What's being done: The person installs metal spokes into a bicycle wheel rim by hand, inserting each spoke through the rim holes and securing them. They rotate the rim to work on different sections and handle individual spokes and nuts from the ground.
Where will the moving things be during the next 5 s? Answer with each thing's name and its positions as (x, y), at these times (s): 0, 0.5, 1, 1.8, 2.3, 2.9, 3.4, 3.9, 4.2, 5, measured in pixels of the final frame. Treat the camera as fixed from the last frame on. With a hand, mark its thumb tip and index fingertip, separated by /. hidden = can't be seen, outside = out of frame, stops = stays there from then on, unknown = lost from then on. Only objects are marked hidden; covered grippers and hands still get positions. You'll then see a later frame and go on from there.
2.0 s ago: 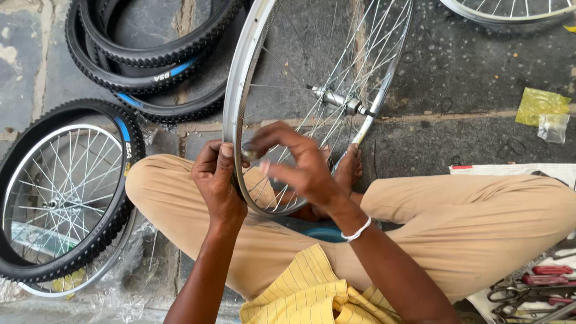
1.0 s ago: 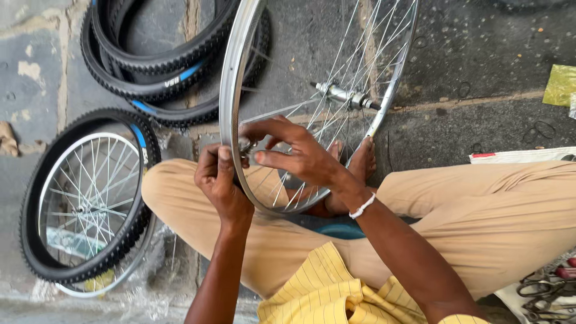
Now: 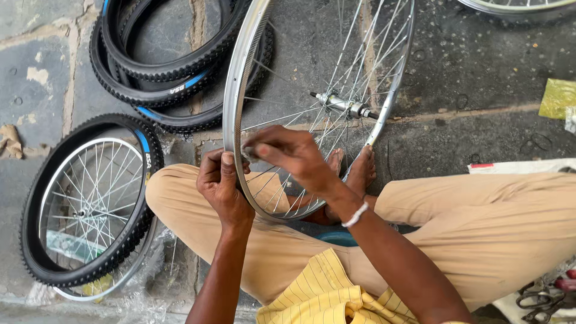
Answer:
round metal spoke wrench: (251, 152) (247, 146) (252, 155) (250, 155) (272, 152) (267, 161) (262, 159) (278, 142) (259, 158) (257, 155)
left hand: (226, 155)/(234, 156) (226, 154)/(237, 165) (228, 156)/(237, 159) (230, 154)/(236, 152) (239, 154)/(253, 166) (238, 160)/(248, 160) (240, 155)/(249, 158) (230, 133)/(248, 148) (235, 158)/(247, 168) (232, 157)/(241, 156)
right hand: (258, 154)/(248, 148) (246, 150)/(241, 147) (254, 161)/(249, 133) (252, 173)/(247, 144) (275, 161)/(275, 137) (262, 167)/(262, 148) (269, 172)/(265, 144) (270, 157)/(278, 141) (267, 175)/(263, 142) (263, 171)/(257, 141)

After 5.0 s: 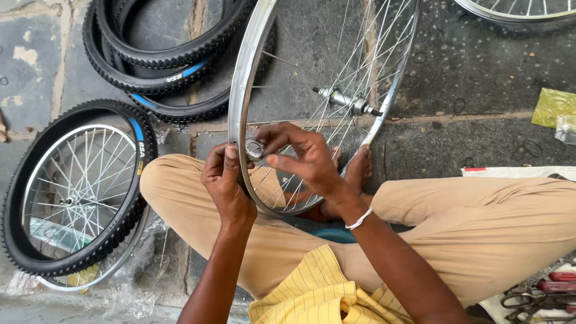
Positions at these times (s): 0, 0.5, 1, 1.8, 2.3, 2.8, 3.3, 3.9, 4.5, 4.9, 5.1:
round metal spoke wrench: (255, 149) (257, 154) (254, 159) (264, 166) (264, 160) (261, 162) (263, 162) (265, 161) (258, 145) (251, 150) (251, 149)
left hand: (229, 150)/(239, 150) (232, 150)/(240, 148) (213, 142)/(233, 153) (238, 161)/(259, 168) (236, 156)/(255, 168) (235, 156)/(254, 170) (237, 154)/(258, 166) (240, 155)/(251, 160) (230, 147)/(239, 163) (227, 149)/(237, 146) (225, 150)/(236, 150)
right hand: (261, 166)/(256, 135) (254, 167)/(252, 134) (253, 170)/(256, 155) (263, 176)/(262, 138) (267, 170)/(265, 141) (272, 177)/(269, 154) (265, 173)/(260, 141) (263, 169)/(261, 137) (263, 156)/(259, 126) (251, 161)/(247, 129) (250, 157)/(250, 137)

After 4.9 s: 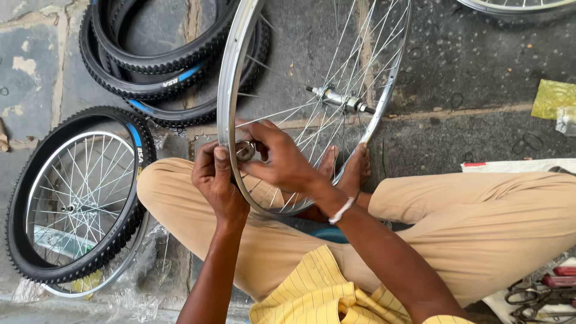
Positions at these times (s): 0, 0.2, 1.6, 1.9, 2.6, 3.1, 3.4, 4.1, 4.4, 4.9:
round metal spoke wrench: (245, 150) (244, 149) (257, 140) (257, 151) (251, 150) (256, 153) (253, 149) (259, 154) (256, 149) (255, 145)
left hand: (220, 150)/(230, 147) (218, 151)/(230, 150) (217, 120)/(238, 135) (234, 154)/(242, 165) (220, 153)/(234, 158) (227, 155)/(238, 147) (229, 157)/(237, 148) (233, 158)/(244, 148) (234, 155)/(243, 148) (233, 153)/(241, 150)
right hand: (245, 162)/(240, 130) (244, 157)/(243, 137) (249, 157)/(258, 140) (265, 165)/(258, 141) (257, 165)/(254, 139) (257, 159)/(253, 134) (257, 156)/(256, 135) (259, 156)/(255, 135) (266, 160)/(261, 146) (262, 152)/(258, 138)

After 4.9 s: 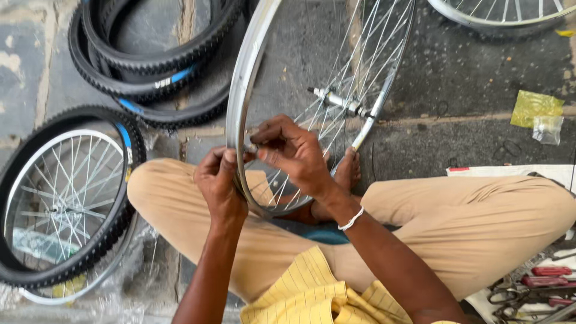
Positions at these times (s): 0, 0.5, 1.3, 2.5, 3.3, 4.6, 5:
round metal spoke wrench: (252, 147) (250, 146) (265, 136) (245, 146) (244, 152) (294, 140) (254, 165)
left hand: (230, 155)/(237, 153) (226, 150)/(238, 143) (228, 146)/(237, 135) (220, 148)/(232, 156) (219, 152)/(228, 153) (236, 149)/(246, 172) (230, 165)/(239, 173)
right hand: (259, 154)/(255, 141) (251, 159)/(257, 149) (259, 151)/(264, 129) (253, 162)/(247, 136) (252, 169)/(245, 139) (284, 156)/(295, 139) (261, 177)/(261, 158)

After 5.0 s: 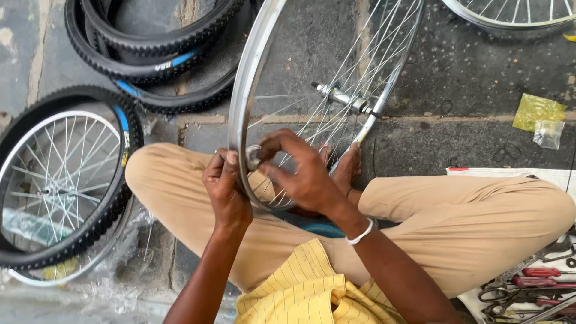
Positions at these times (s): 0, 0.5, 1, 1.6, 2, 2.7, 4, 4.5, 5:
round metal spoke wrench: (254, 156) (258, 160) (253, 162) (256, 162) (257, 158) (259, 158) (249, 155) (254, 132) (239, 138)
left hand: (228, 155)/(238, 164) (231, 159)/(239, 157) (226, 159)/(238, 159) (229, 158)/(237, 160) (229, 157)/(238, 159) (235, 156)/(241, 156) (227, 151)/(236, 149) (218, 135)/(231, 151) (218, 139)/(225, 135)
right hand: (260, 168)/(261, 149) (262, 169)/(257, 134) (260, 169)/(261, 150) (258, 175)/(250, 142) (258, 174)/(254, 145) (256, 169)/(253, 133) (253, 168)/(255, 151) (256, 150)/(254, 123) (246, 156)/(237, 119)

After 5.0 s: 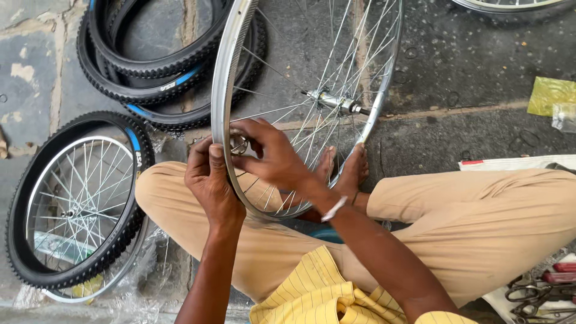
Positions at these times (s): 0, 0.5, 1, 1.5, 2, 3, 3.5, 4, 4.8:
round metal spoke wrench: (238, 144) (239, 141) (233, 146) (239, 146) (235, 142) (252, 155) (255, 153) (251, 154) (262, 142)
left hand: (216, 146)/(223, 142) (210, 147)/(222, 149) (211, 146)/(220, 149) (215, 146)/(223, 148) (214, 143)/(223, 146) (227, 154)/(238, 152) (232, 154)/(243, 152) (228, 152)/(241, 154) (227, 147)/(241, 165)
right hand: (246, 161)/(235, 125) (239, 160)/(245, 133) (246, 155)/(235, 139) (242, 154)/(239, 125) (241, 161)/(235, 135) (260, 170)/(251, 137) (261, 161)/(255, 137) (262, 168)/(259, 150) (263, 160)/(261, 137)

